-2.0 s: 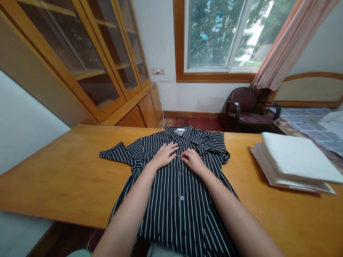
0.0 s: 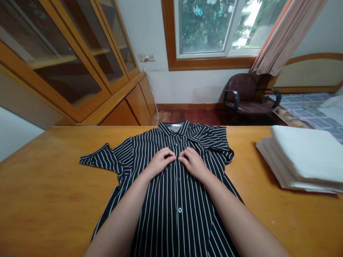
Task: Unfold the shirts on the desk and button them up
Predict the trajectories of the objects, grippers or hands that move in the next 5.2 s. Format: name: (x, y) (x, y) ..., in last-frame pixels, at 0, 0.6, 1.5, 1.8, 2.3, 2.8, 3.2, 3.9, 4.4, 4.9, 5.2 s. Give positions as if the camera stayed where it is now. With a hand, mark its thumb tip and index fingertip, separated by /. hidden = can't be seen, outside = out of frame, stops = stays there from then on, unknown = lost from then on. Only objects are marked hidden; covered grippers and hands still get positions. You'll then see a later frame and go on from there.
left hand: (176, 157)/(175, 159) (176, 156)/(175, 159) (176, 157)/(176, 160) (177, 157)/(176, 160) (174, 156)/(178, 153) (175, 157)/(178, 146) (175, 153)/(177, 143) (178, 166)/(177, 168) (180, 171)/(179, 172) stops
right hand: (180, 158)/(180, 160) (179, 158)/(180, 161) (180, 161)/(179, 160) (180, 160)/(176, 152) (185, 156)/(184, 157) (188, 156)/(185, 148) (193, 167)/(190, 153) (194, 158)/(190, 149) (187, 169)/(184, 169) (181, 173)/(183, 172) (182, 172)/(183, 173)

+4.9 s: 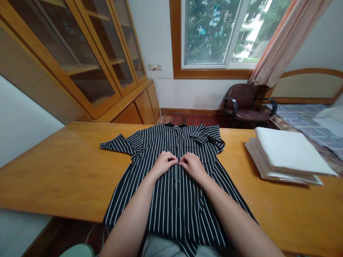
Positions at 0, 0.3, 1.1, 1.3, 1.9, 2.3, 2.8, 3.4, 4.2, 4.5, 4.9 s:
left hand: (177, 160)/(178, 163) (177, 160)/(177, 163) (178, 160)/(178, 162) (178, 160)/(178, 162) (178, 161)/(178, 162) (179, 159)/(179, 162) (176, 159)/(178, 158) (179, 174)/(178, 177) (179, 180)/(179, 183) stops
right hand: (179, 163)/(180, 163) (180, 162)/(181, 163) (180, 160)/(182, 163) (181, 161)/(181, 162) (181, 161)/(181, 163) (182, 162)/(180, 161) (186, 168)/(183, 167) (185, 183)/(184, 179) (182, 182)/(182, 181) stops

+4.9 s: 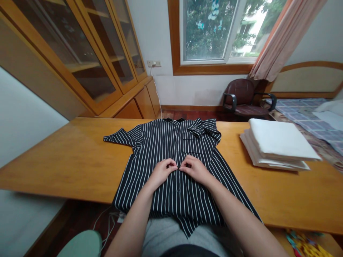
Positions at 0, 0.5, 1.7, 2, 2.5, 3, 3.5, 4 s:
left hand: (177, 167)/(177, 168) (176, 168)/(177, 170) (176, 167)/(177, 169) (177, 168)/(178, 169) (177, 167)/(178, 169) (176, 167)/(178, 169) (175, 166)/(179, 161) (172, 169)/(173, 157)
right hand: (180, 169)/(181, 169) (181, 168)/(181, 169) (181, 167)/(181, 169) (181, 167)/(181, 169) (180, 168)/(180, 169) (180, 168)/(176, 163) (185, 168)/(184, 167) (195, 164)/(192, 155)

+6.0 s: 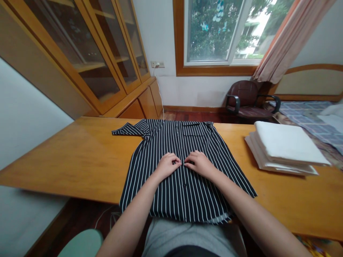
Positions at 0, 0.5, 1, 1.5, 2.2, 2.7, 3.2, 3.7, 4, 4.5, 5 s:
left hand: (181, 163)/(180, 165) (180, 160)/(179, 163) (180, 160)/(180, 163) (180, 161)/(180, 163) (180, 162)/(181, 164) (178, 158)/(180, 160) (178, 159)/(180, 161) (184, 175)/(182, 175) (182, 170)/(184, 162) (182, 164)/(184, 156) (181, 167)/(181, 167)
right hand: (185, 165)/(185, 163) (181, 165)/(184, 165) (183, 163)/(184, 164) (183, 163)/(184, 164) (182, 163)/(182, 159) (184, 162)/(186, 162) (191, 159)/(188, 161) (193, 163)/(192, 164) (193, 160)/(192, 162) (189, 162)/(188, 162) (187, 177)/(187, 173)

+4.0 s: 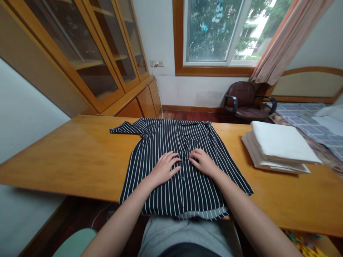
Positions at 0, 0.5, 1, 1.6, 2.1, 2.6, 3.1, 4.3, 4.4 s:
left hand: (180, 169)/(182, 161) (180, 162)/(181, 155) (179, 166)/(179, 165) (181, 173)/(179, 171) stops
right hand: (190, 159)/(189, 160) (187, 161)/(186, 161) (185, 175)/(184, 171) (184, 175)/(185, 173) (185, 172)/(187, 172) (185, 172)/(186, 172) (185, 171)/(186, 172) (183, 173)/(182, 169) (183, 173)/(184, 171)

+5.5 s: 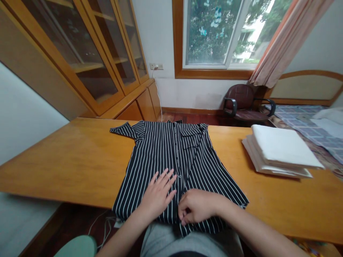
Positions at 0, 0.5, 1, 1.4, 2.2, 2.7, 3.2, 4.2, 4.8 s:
black and white striped shirt: (177, 164) (175, 165) (173, 174) (171, 188) (175, 185) (177, 185) (177, 185) (178, 184) (178, 180)
left hand: (175, 190)/(179, 175) (170, 187)/(172, 185) (164, 219)/(166, 225) (179, 166)/(182, 164) (183, 149)/(186, 146) (125, 142)/(125, 139) (106, 147)/(107, 146) (182, 144)/(181, 143) (183, 148)/(182, 150)
right hand: (183, 222)/(183, 223) (189, 149)/(189, 143) (190, 166)/(189, 168) (192, 153)/(191, 154) (197, 150)/(198, 141) (201, 150)/(201, 143) (201, 149)/(201, 144) (182, 149)/(186, 146) (183, 151)/(186, 152)

